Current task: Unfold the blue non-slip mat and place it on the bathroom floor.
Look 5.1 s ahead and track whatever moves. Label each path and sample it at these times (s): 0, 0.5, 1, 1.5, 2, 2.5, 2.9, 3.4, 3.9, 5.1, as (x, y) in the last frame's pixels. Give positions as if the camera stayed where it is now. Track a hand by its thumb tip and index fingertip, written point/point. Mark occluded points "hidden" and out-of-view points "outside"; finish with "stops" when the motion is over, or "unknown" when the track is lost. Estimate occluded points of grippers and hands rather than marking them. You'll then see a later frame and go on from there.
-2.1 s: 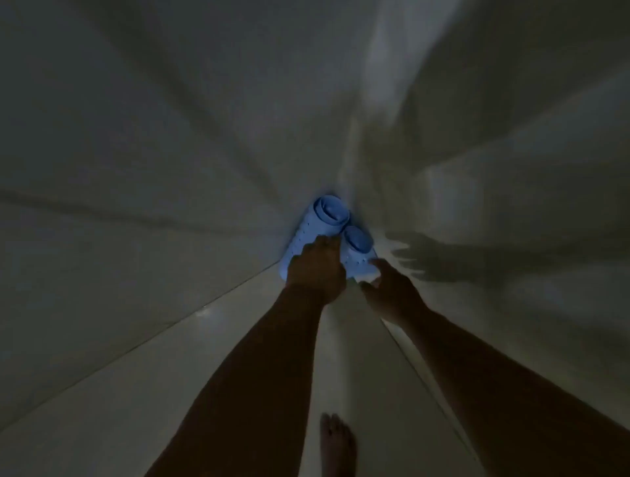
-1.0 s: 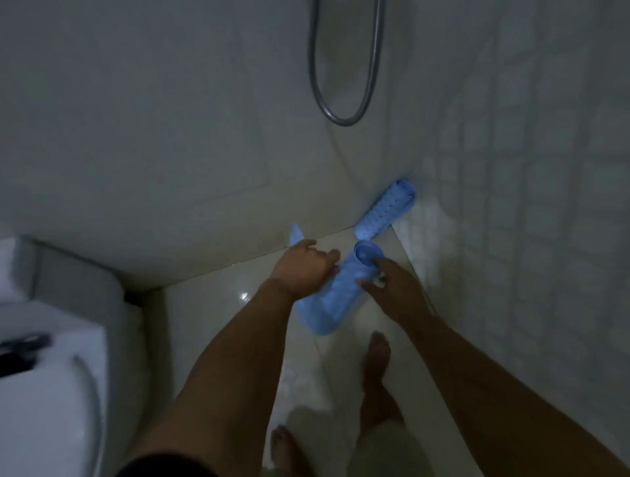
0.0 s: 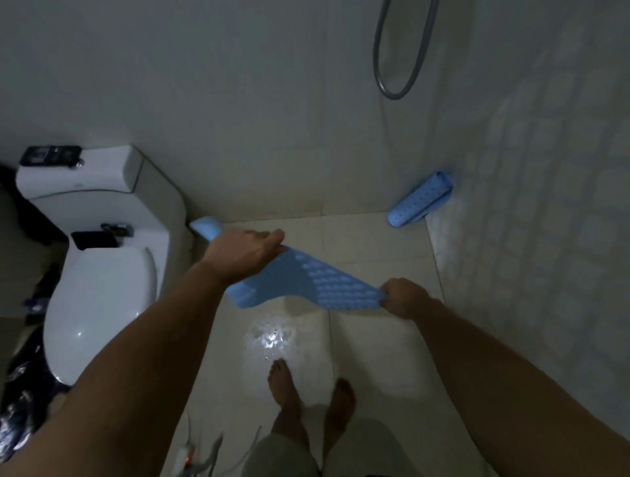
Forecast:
blue non-slip bath mat: (300, 278) (308, 332) (309, 300) (305, 290) stops
left hand: (283, 249)/(273, 241) (274, 280)/(266, 280) (292, 287)/(284, 271) (287, 297)/(280, 282) (289, 293)/(277, 280) (286, 284)/(274, 270) (286, 280)/(274, 266) (286, 278)/(274, 263) (274, 272)/(266, 259) (265, 269)/(262, 262)
right hand: (380, 302)/(383, 301) (363, 302)/(368, 305) (322, 288)/(329, 274) (320, 298)/(330, 286) (316, 290)/(333, 280) (311, 277)/(331, 271) (311, 272)/(331, 266) (310, 270)/(332, 263) (299, 267)/(306, 260) (271, 272)/(277, 260)

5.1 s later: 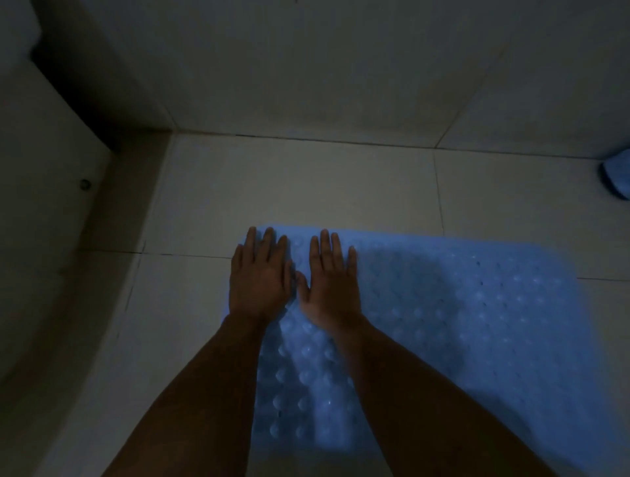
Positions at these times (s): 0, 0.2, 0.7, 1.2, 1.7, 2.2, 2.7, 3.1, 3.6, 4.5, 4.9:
left hand: (287, 262)/(278, 242) (282, 267)/(273, 243) (270, 262)/(256, 243) (390, 282)/(366, 245) (393, 284)/(368, 247) (378, 261)/(366, 240) (371, 270)/(357, 246) (375, 270)/(352, 248) (485, 286)/(459, 250) (470, 260)/(459, 241) (467, 268)/(452, 244)
right hand: (302, 273)/(319, 242) (298, 274)/(318, 243) (309, 254)/(316, 243) (415, 253)/(404, 242) (426, 275)/(422, 255) (392, 279)/(407, 252) (385, 279)/(405, 249) (398, 261)/(403, 252) (503, 237)/(487, 236) (480, 291)/(488, 264) (473, 291)/(495, 260)

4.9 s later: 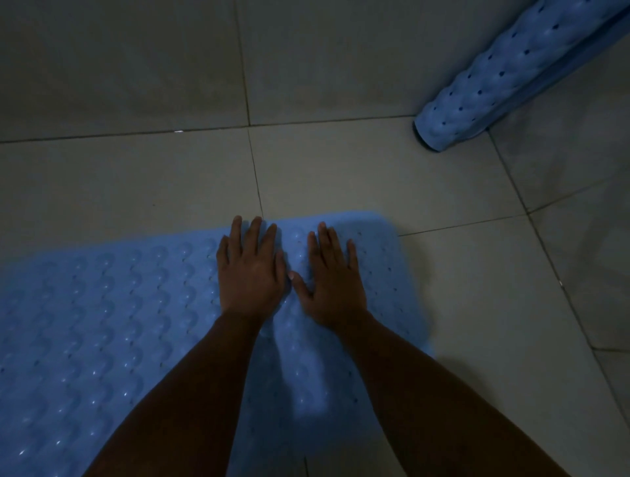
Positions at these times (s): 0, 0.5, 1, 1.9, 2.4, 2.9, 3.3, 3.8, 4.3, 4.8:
left hand: (278, 251)/(267, 228) (273, 258)/(264, 236) (362, 261)/(352, 228) (373, 240)/(362, 216) (337, 268)/(331, 242) (334, 281)/(329, 254) (388, 295)/(374, 257) (358, 270)/(352, 241) (284, 291)/(280, 262) (272, 290)/(269, 262)
right hand: (296, 273)/(317, 234) (290, 277)/(314, 234) (363, 208)/(362, 206) (389, 254)/(386, 233) (353, 281)/(373, 246) (360, 276)/(370, 245) (394, 212)/(396, 226) (397, 237)/(394, 248) (302, 301)/(324, 263) (296, 298)/(320, 260)

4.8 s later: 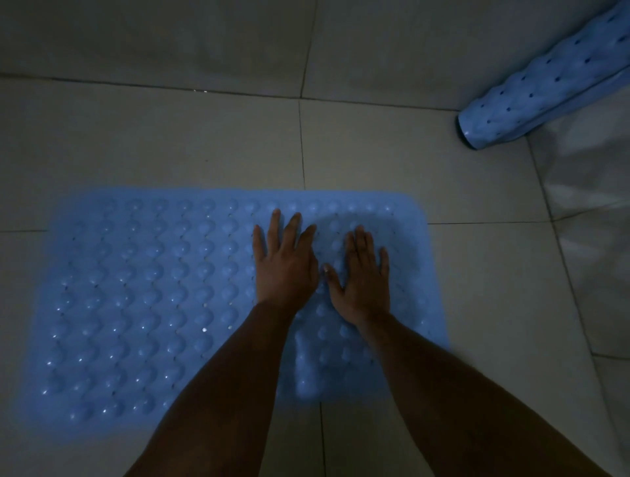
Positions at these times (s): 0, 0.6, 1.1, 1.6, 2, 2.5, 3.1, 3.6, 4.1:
left hand: (309, 253)/(307, 228) (360, 278)/(342, 235) (350, 260)/(341, 227) (247, 268)/(244, 239) (233, 275)/(231, 248) (268, 261)/(260, 232) (294, 271)/(266, 230) (196, 240)/(195, 233) (159, 255)/(156, 237)
right hand: (329, 264)/(353, 233) (376, 231)/(374, 216) (380, 214)/(375, 205) (263, 269)/(288, 234) (259, 272)/(287, 236) (293, 224)/(293, 221) (326, 226)/(324, 222) (234, 241)/(244, 223) (184, 279)/(217, 235)

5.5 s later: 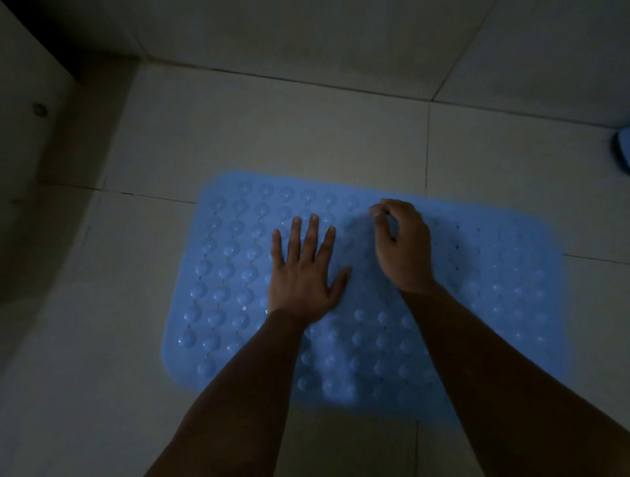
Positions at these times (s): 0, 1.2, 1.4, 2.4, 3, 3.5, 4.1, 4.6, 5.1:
left hand: (347, 268)/(328, 227) (226, 256)/(224, 234) (220, 257)/(215, 236) (312, 266)/(288, 222) (203, 244)/(207, 226) (170, 256)/(163, 235) (218, 247)/(212, 218) (258, 262)/(233, 221) (233, 275)/(224, 240)
right hand: (382, 211)/(376, 212) (253, 266)/(293, 231) (253, 267)/(292, 230) (332, 212)/(338, 189) (227, 248)/(243, 216) (205, 267)/(239, 224) (232, 219)/(232, 207) (267, 206)/(259, 198) (280, 242)/(274, 230)

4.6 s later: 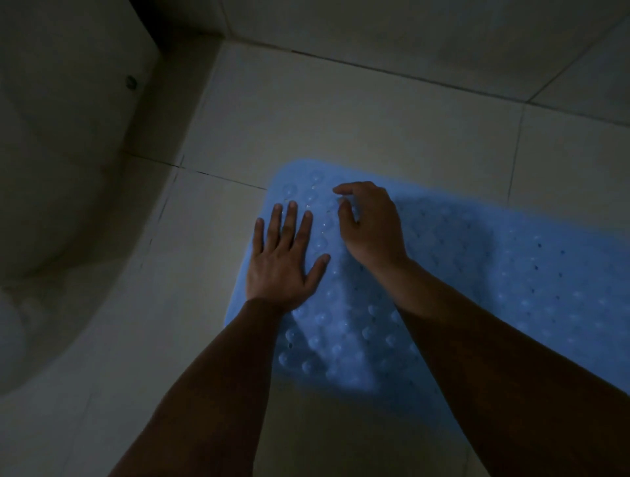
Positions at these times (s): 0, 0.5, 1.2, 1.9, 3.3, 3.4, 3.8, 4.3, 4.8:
left hand: (325, 255)/(304, 211) (309, 267)/(297, 230) (321, 293)/(302, 244) (283, 254)/(279, 229) (423, 326)/(410, 270) (427, 327)/(413, 269) (416, 288)/(405, 266) (389, 298)/(387, 271) (380, 305)/(373, 276)
right hand: (346, 200)/(337, 190) (363, 241)/(355, 227) (345, 238)/(336, 227) (296, 288)/(334, 254) (441, 308)/(437, 293) (445, 313)/(441, 296) (444, 322)/(438, 305) (402, 320)/(429, 287) (405, 320)/(422, 287)

